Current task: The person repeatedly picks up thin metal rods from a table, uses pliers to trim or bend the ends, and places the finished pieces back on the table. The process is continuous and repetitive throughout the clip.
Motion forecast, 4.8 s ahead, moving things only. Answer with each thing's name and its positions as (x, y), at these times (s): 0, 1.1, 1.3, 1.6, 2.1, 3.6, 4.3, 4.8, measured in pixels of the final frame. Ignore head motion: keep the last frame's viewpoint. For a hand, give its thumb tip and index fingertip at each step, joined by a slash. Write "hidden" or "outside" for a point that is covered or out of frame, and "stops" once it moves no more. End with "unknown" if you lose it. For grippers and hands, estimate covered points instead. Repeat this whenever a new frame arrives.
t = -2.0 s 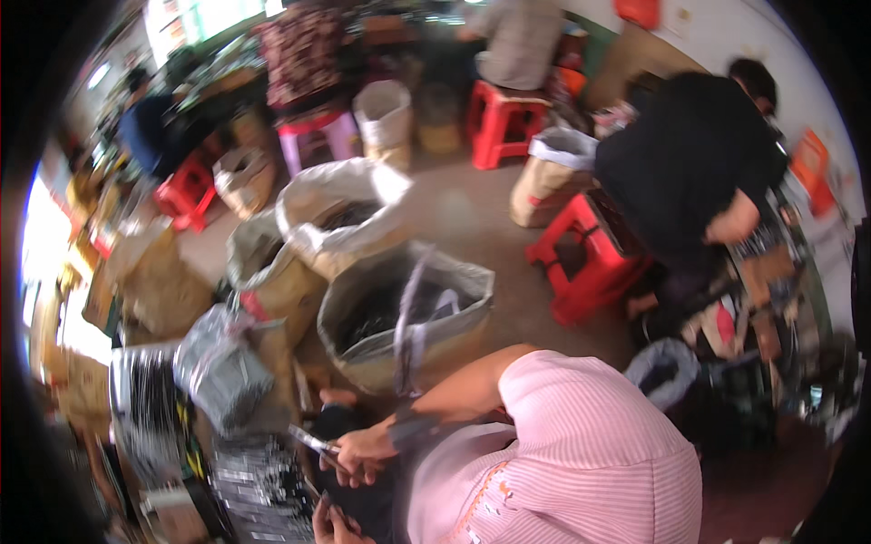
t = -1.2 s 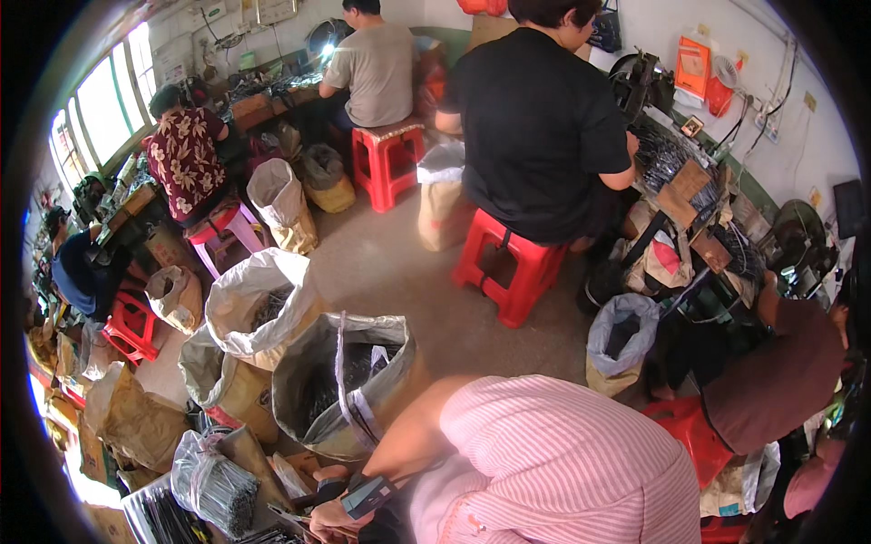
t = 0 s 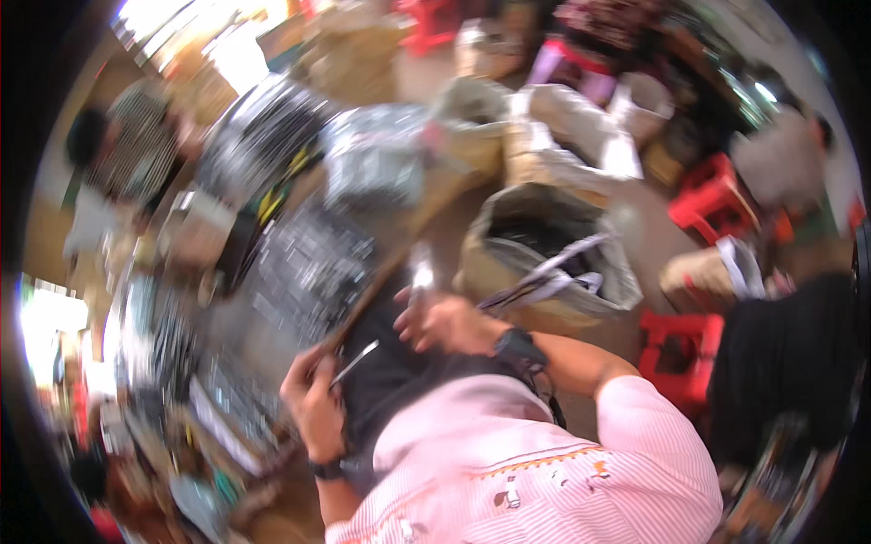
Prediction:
pliers with brown handles: (419, 283) (370, 339) (372, 336) (374, 335) (370, 339) (392, 304) (471, 207) (448, 172)
flat metal rib: (354, 363) (395, 364) (397, 359) (397, 352) (392, 349) hidden hidden hidden
flat metal rib: hidden hidden hidden hidden hidden (282, 316) (269, 333) (295, 339)
left hand: (329, 361)/(329, 351) (338, 374)/(331, 358) (341, 370)/(335, 354) (344, 365)/(338, 349) (345, 369)/(341, 355) (306, 336)/(296, 332) (286, 358)/(285, 347) (309, 363)/(304, 344)
right hand: (429, 325)/(402, 301) (403, 348)/(351, 325) (403, 342)/(358, 325) (403, 343)/(377, 329) (397, 344)/(387, 340) (414, 336)/(390, 327) (477, 209)/(456, 207) (424, 193)/(431, 185)

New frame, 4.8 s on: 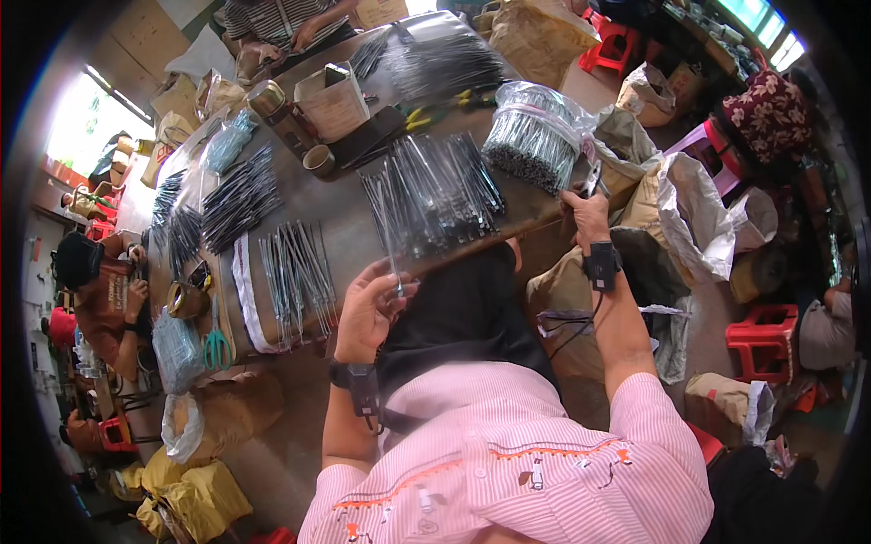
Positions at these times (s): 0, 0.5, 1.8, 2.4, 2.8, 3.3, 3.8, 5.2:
pliers with brown handles: (592, 184) (596, 175) (511, 268) (514, 260) (516, 263) (522, 280) (499, 290) (496, 272)
flat metal rib: (389, 248) hidden (425, 265) (450, 277) (461, 268) (495, 294) (518, 317) (285, 271)
thin metal wire rod: hidden hidden (507, 265) (480, 283) (482, 282) (482, 268) (492, 261) hidden
left hand: (392, 276)/(394, 258) (393, 292)/(396, 272) (456, 308)/(449, 299) (463, 326)/(465, 311) (465, 301)/(468, 297) (466, 297)/(467, 292) (461, 295)/(466, 284) (301, 287)/(296, 287)
right hand: (563, 189)/(571, 186) (593, 169)/(585, 168) (473, 286)/(477, 278) (490, 269)/(486, 258) (488, 272)/(486, 264) (520, 263)/(502, 271) (510, 333)/(487, 291) (503, 305)/(483, 281)

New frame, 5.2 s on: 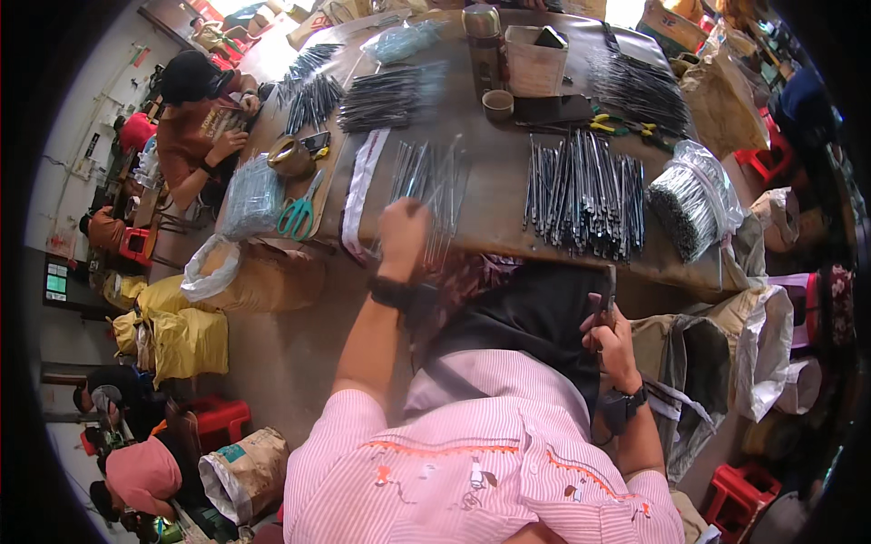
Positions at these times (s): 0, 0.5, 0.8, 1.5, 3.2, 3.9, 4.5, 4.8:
pliers with brown handles: (607, 296) (608, 304) (607, 307) (659, 296) (663, 287) (648, 296) (649, 295) (641, 294)
flat metal rib: hidden hidden hidden (513, 193) (570, 263) (563, 266) (579, 272) (588, 279)
thin metal wire rod: hidden hidden hidden hidden (635, 287) (635, 288) (604, 294) (605, 297)
left hand: (425, 206)/(419, 204) (452, 224)/(458, 204) (440, 214)/(449, 199) (492, 216)/(495, 213) (556, 297)/(560, 284) (568, 300)/(568, 287) (567, 323)/(578, 306) (576, 329)/(589, 309)
right hand: (597, 329)/(591, 298) (600, 331)/(592, 301) (597, 337)/(589, 307) (656, 313)/(647, 296) (641, 285)/(644, 279) (608, 291)/(614, 287) (627, 287)/(628, 273) (616, 291)/(617, 279)

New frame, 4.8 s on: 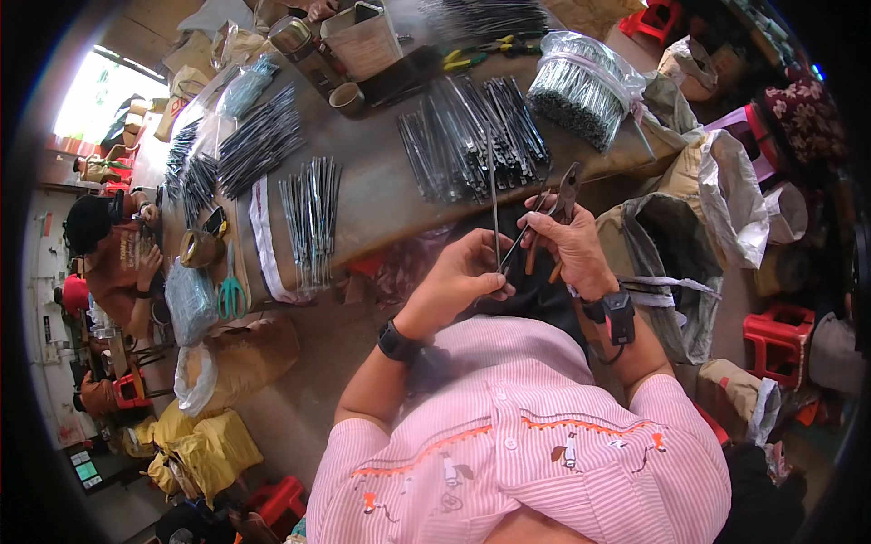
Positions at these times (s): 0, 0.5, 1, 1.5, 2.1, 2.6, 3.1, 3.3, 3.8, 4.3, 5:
pliers with brown handles: (562, 207) (557, 208) (550, 234) (532, 246) (518, 239) (507, 232) (524, 234) (531, 233) (623, 183) (630, 148) (640, 154)
flat metal rib: (495, 220) (534, 235) (554, 275) (552, 272) (500, 210) (312, 214) hidden hidden hidden hidden hidden
flat metal rib: hidden hidden hidden hidden hidden hidden (408, 151) (408, 151) (397, 161) (411, 169) (417, 185)
left hand: (507, 276)/(513, 249) (504, 246)/(500, 245) (495, 247)/(501, 234) (491, 246)/(500, 234) (482, 263)/(464, 227) (324, 224)/(315, 223) (423, 182)/(404, 177) (424, 177)/(406, 172) (399, 198)/(391, 192) (404, 203)/(407, 194) (404, 228)/(408, 216)
right hand: (534, 216)/(531, 204) (528, 220)/(521, 215) (546, 280)/(524, 250) (545, 268)/(525, 235) (527, 258)/(515, 246) (520, 267)/(496, 239) (535, 269)/(507, 239) (540, 270)/(512, 240) (624, 182)/(612, 173) (603, 145)/(609, 143) (611, 151)/(613, 154)

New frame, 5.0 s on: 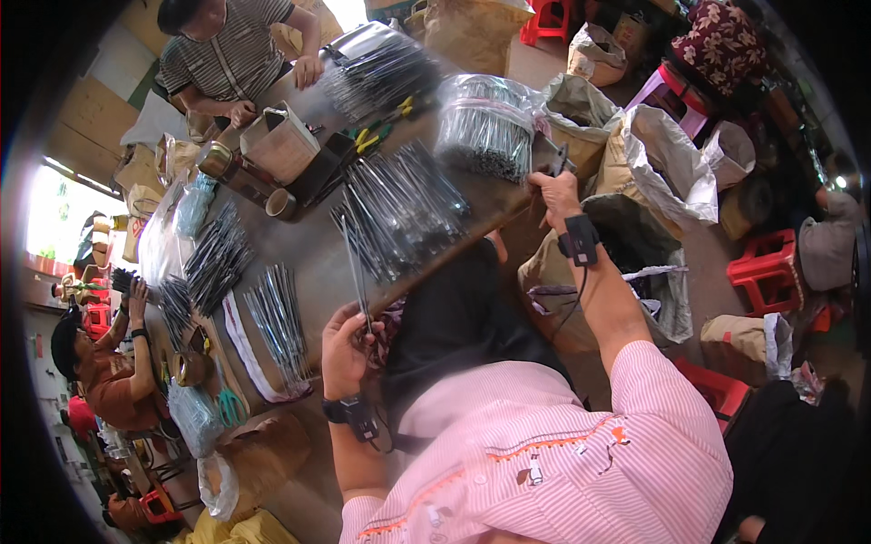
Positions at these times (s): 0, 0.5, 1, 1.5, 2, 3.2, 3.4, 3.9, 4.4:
pliers with brown handles: (558, 169) (547, 162) (517, 218) (493, 255) (495, 244) (484, 259) (493, 251) (487, 260) (488, 265)
flat metal rib: (357, 275) (357, 279) (376, 289) (401, 301) (400, 309) (408, 330) (405, 329) (387, 305) (390, 305)
thin metal wire rod: hidden hidden (489, 241) (471, 265) (450, 279) (456, 281) (462, 284) (461, 294) (464, 293)
left hand: (358, 315)/(359, 303) (362, 321)/(363, 308) (404, 325)/(402, 312) (427, 320)/(421, 308) (429, 329)/(422, 311) (444, 317)/(438, 312) (452, 324)/(448, 310) (449, 319)/(455, 300) unknown
right hand: (530, 177)/(533, 178) (540, 149)/(533, 149) (496, 225)/(495, 221) (461, 276)/(462, 264) (463, 253)/(461, 240) (457, 275)/(453, 262) (469, 257)/(462, 246) (470, 259)/(466, 255) (470, 262)/(465, 261)

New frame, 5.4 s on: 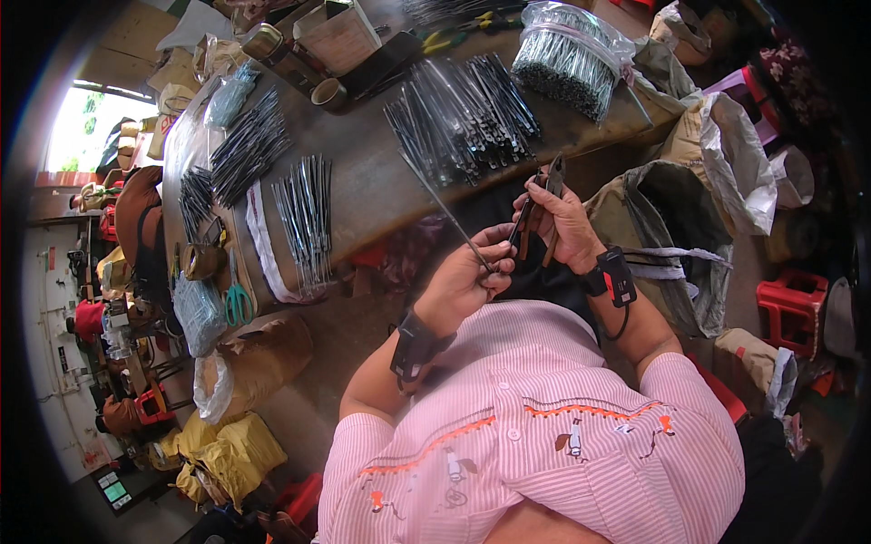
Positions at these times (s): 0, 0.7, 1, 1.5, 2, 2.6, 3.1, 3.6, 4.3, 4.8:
pliers with brown handles: (551, 194) (560, 201) (568, 219) (538, 225) (534, 229) (519, 214) (532, 213) (529, 222) (631, 117) (633, 153)
flat metal rib: (446, 212) (484, 251) (541, 273) (552, 280) (558, 261) (371, 198) hidden hidden hidden hidden
thin metal wire rod: (520, 219) (521, 211) (514, 204) (522, 196) (516, 196) hidden hidden hidden hidden hidden
flat metal rib: hidden hidden hidden hidden hidden hidden hidden hidden (388, 157) (365, 194)
left hand: (505, 242)/(511, 228) (505, 249)/(513, 239) (494, 245)/(500, 228) (487, 239)/(498, 222) (491, 238)/(498, 219) (363, 225)/(358, 218) (315, 222)/(303, 223) (410, 175)/(400, 171) (379, 192)/(380, 185) (372, 238)/(371, 224)
right hand: (535, 184)/(530, 184) (558, 185)/(543, 193) (578, 210)/(550, 211) (549, 270)/(522, 232) (549, 246)/(542, 236) (529, 243)/(514, 224) (540, 247)/(521, 231) (539, 255)/(523, 248) (603, 120)/(606, 119) (625, 127)/(622, 126)

